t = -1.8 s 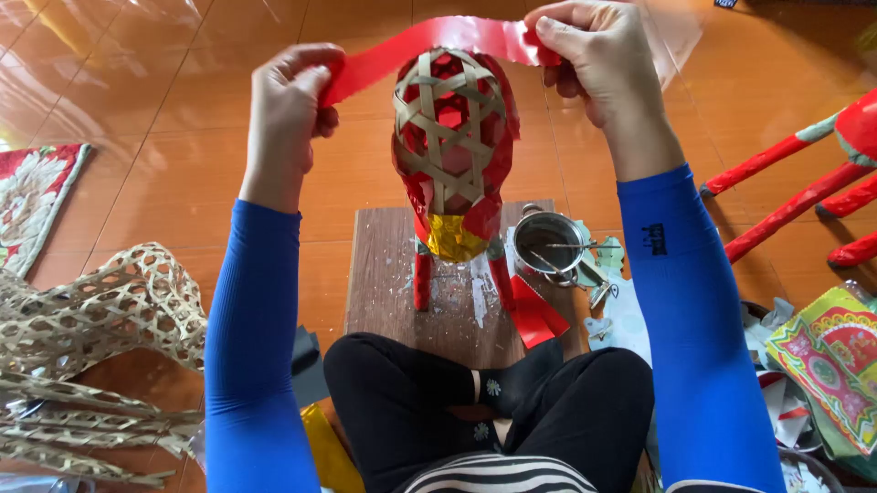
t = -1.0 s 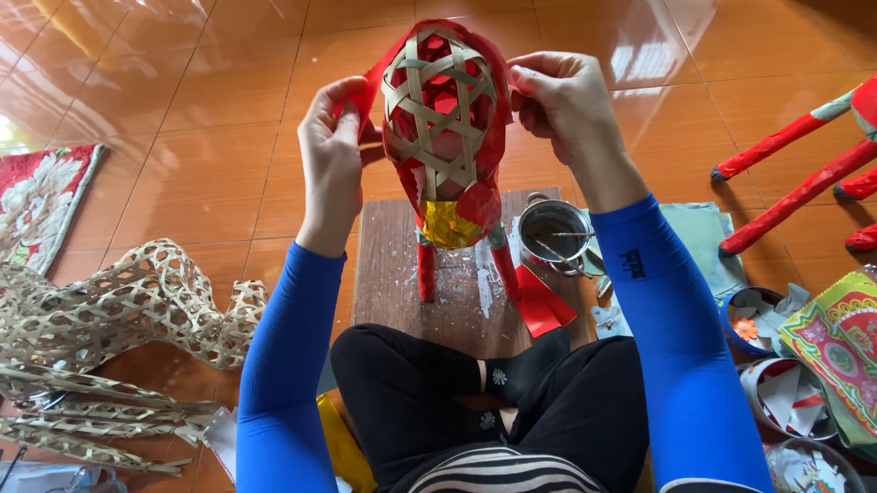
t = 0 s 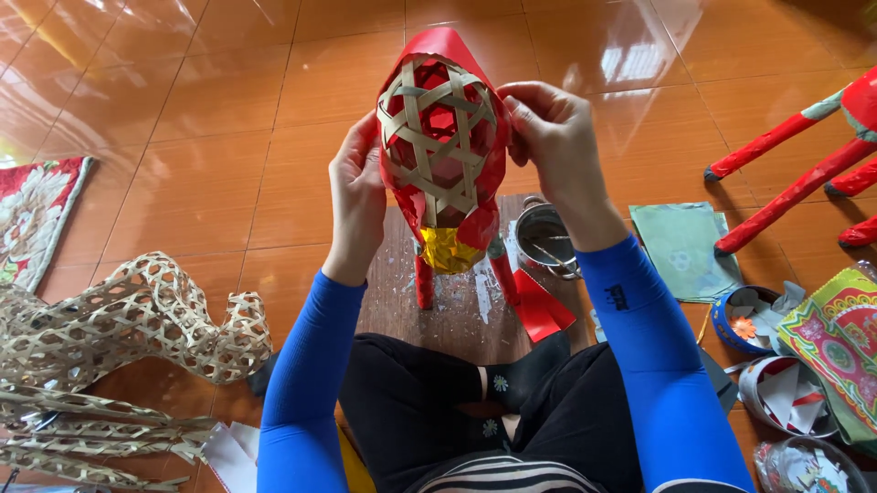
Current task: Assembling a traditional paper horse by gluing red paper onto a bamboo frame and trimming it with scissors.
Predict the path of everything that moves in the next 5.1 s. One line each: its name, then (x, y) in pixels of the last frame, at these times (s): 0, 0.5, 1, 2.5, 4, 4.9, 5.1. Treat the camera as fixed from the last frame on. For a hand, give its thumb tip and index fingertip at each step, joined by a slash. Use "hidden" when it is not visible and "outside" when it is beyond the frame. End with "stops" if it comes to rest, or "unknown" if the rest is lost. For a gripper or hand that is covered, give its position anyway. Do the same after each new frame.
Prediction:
red paper horse with woven bamboo head and gold muzzle: (443, 171) (443, 171) (443, 171) (443, 171) (485, 192) (382, 208) (385, 216)
left hand: (385, 140)/(388, 109) (361, 130)/(363, 97) (328, 97)/(335, 65) (387, 152)/(392, 120) (449, 261)/(435, 219) (443, 257)/(422, 223) (438, 257)/(411, 225)
right hand: (509, 104)/(498, 96) (526, 88)/(515, 84) (553, 48)/(542, 43) (515, 159)/(504, 108) (596, 173)/(595, 138) (497, 249)/(505, 223) (521, 276)/(536, 250)

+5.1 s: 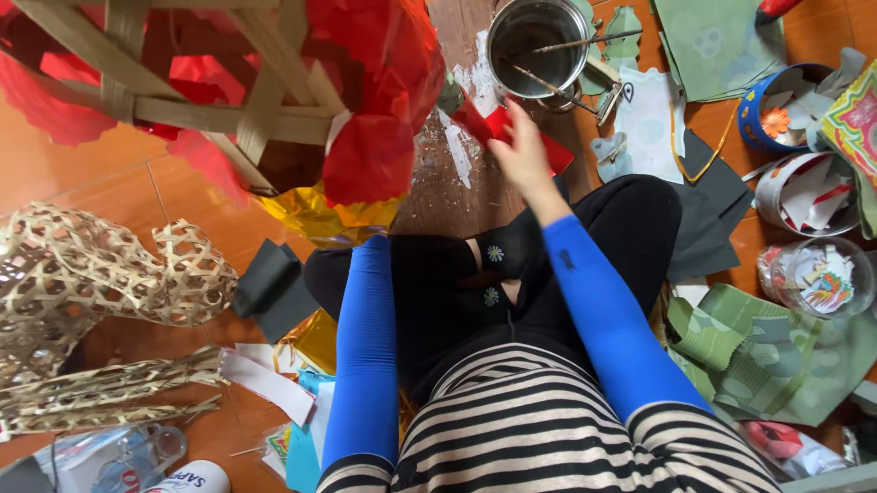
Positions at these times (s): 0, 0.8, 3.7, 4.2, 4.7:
red paper horse with woven bamboo head and gold muzzle: (281, 103) (313, 5) stops
white-backed red paper strips with zigzag edge: (267, 385) (267, 385) hidden hidden (279, 285)
left hand: (370, 159)/(315, 123) (220, 448)/(202, 454) unknown
right hand: (490, 143)/(506, 100) (500, 213)/(499, 192) (518, 258)/(526, 257) (513, 259)/(521, 253) (517, 254)/(525, 246)

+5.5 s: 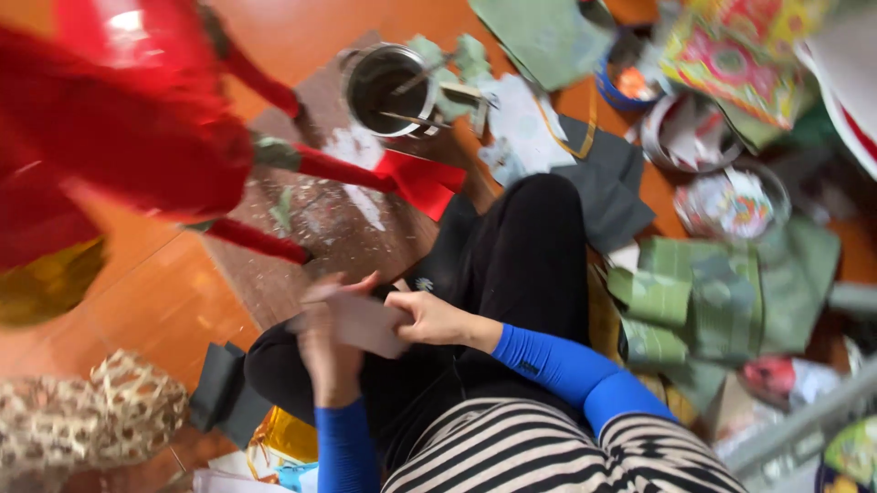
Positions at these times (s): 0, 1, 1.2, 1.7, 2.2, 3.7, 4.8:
white-backed red paper strips with zigzag edge: (363, 323) (389, 324) (388, 316) (387, 322) (397, 326) (283, 420) (315, 386)
black-handled pinking shears: hidden (632, 315) (628, 293) (624, 295) (632, 297) (388, 367) (401, 381)
green patterned paper piece: (655, 285) (686, 269) (690, 289) stops
left hand: (312, 306)/(335, 282) (357, 279)/(363, 269) (355, 274)/(358, 263) (357, 280)/(360, 270) (365, 285)/(369, 277) (249, 409)/(216, 366) (315, 395)/(308, 374)
right hand: (400, 333)/(386, 319) (683, 310)/(691, 296) (641, 305)/(639, 301) (640, 323)/(634, 293) (617, 315)/(638, 290) (405, 448)/(362, 380) (402, 441)/(374, 400)

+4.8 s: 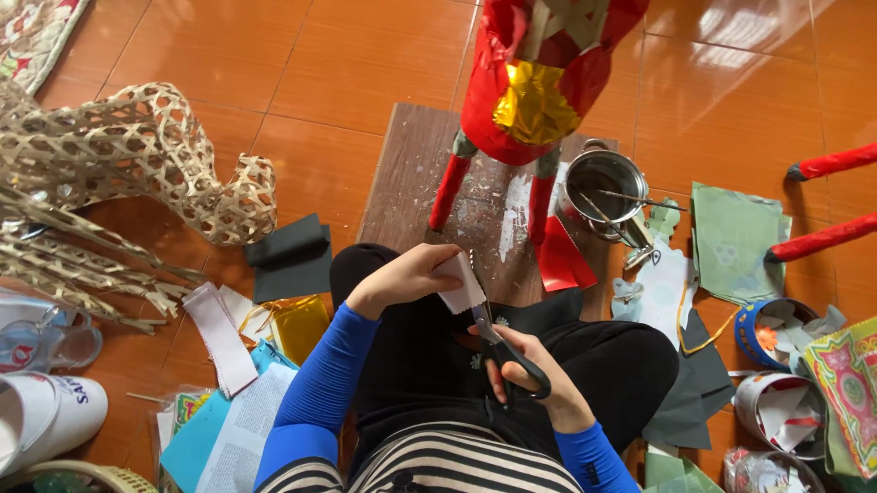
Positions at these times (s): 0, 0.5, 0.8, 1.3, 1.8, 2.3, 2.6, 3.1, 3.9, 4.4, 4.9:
white-backed red paper strips with zigzag edge: (459, 282) (501, 288) (537, 323) (490, 278) (491, 294) (491, 303) (493, 291) (533, 341) (631, 289) (637, 292) (637, 292)
black-handled pinking shears: (496, 340) (543, 294) (542, 298) (499, 362) (530, 349) (532, 363) (641, 394) hidden hidden hidden hidden
left hand: (454, 287)/(462, 272) (476, 293)/(486, 278) (485, 306)/(492, 291) (488, 268)/(487, 246) (485, 294)/(493, 264) (480, 306)/(499, 290) (497, 290)/(494, 275) (520, 320)/(534, 334) (510, 318)/(520, 317) (510, 322)/(517, 318) (512, 301)/(516, 296)
right hand: (506, 367)/(471, 331) (517, 336)/(534, 280) (526, 319)/(556, 283) (482, 384)/(487, 331) (567, 398)/(511, 333) (555, 378)/(519, 334) (623, 398)/(636, 391) (599, 425)/(600, 420) (631, 295)/(632, 296) (623, 299)/(618, 300) (558, 308)/(554, 310)

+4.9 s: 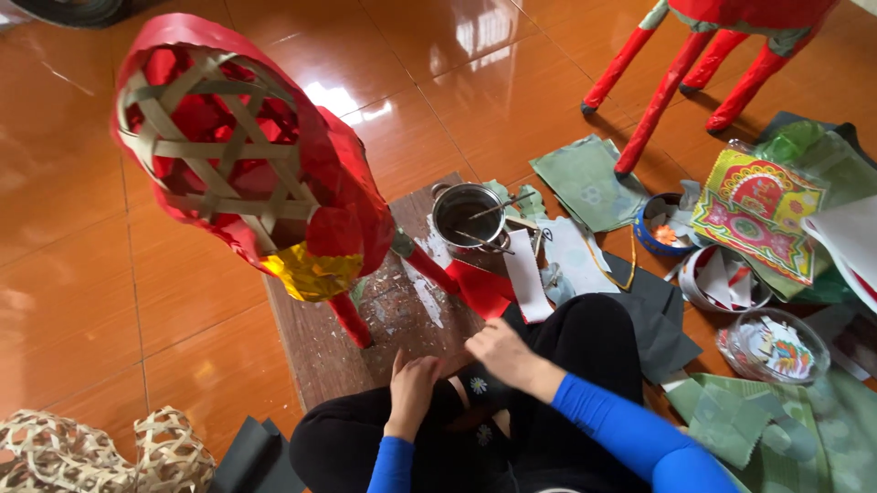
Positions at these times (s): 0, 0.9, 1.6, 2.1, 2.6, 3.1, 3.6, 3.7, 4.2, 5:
single white-backed red paper strip with zigzag edge: (449, 362) (422, 341) (419, 339) (422, 341) (426, 352) (415, 325) (408, 316) (411, 315) (409, 314) (429, 353)
thin wooden glue brush: (481, 241) (483, 241) (477, 270) (475, 281) (468, 348) (399, 304) (459, 371) (464, 373) (445, 322) hidden
left hand: (439, 366)/(441, 359) (419, 356)/(425, 349) (414, 356)/(421, 350) (421, 352)/(414, 340) (418, 345)/(414, 338) (417, 344)/(416, 344) (410, 339)/(420, 338) (410, 334)/(418, 337) (408, 330)/(409, 338) (415, 339)/(424, 337)
right hand: (476, 344)/(475, 349) (504, 252)/(498, 245) (492, 288)/(486, 282) (488, 280)/(478, 284) (492, 353)/(492, 367) (427, 314)/(418, 310) (490, 385)/(479, 376) (491, 392)/(478, 381) (476, 348)/(459, 327) (428, 318)/(410, 303)

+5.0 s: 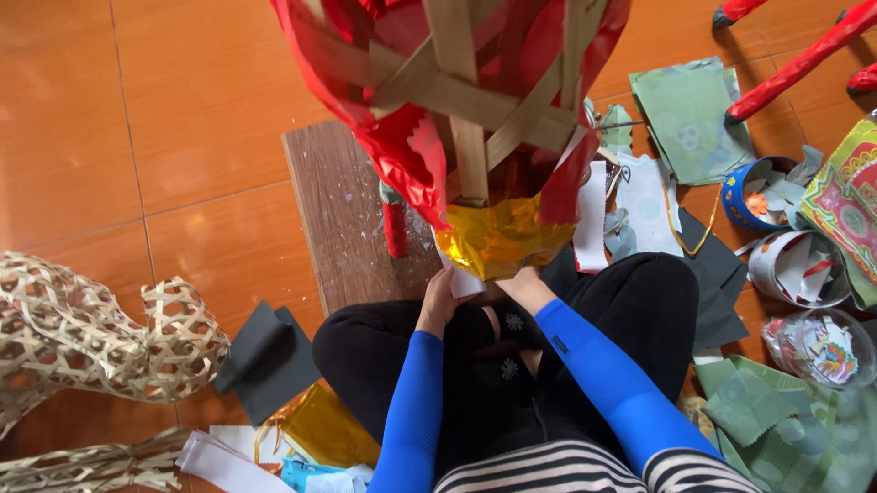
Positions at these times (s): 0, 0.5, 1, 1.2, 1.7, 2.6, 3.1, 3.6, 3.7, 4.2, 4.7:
single white-backed red paper strip with zigzag edge: (462, 278) (467, 286) (453, 256) (455, 255) (454, 258) (482, 290) (490, 300) (485, 304) stops
thin wooden glue brush: hidden hidden (540, 290) (567, 214) (558, 176) stops
left hand: (451, 262)/(458, 261) (463, 265)/(462, 263) (446, 272)/(456, 266) (449, 275)/(459, 269) (449, 276)/(459, 269) (462, 293)/(473, 282) (472, 301)/(483, 291) (467, 304)/(479, 294) stops
right hand: (489, 253)/(471, 232) (482, 285)/(467, 274) (572, 331)/(561, 310) (587, 262)/(585, 243) (538, 271)/(532, 261) (530, 297)/(536, 297) (528, 297)/(534, 295) (521, 298)/(526, 297) (521, 299)/(526, 299) (525, 295)/(531, 289) (526, 294)/(532, 290)

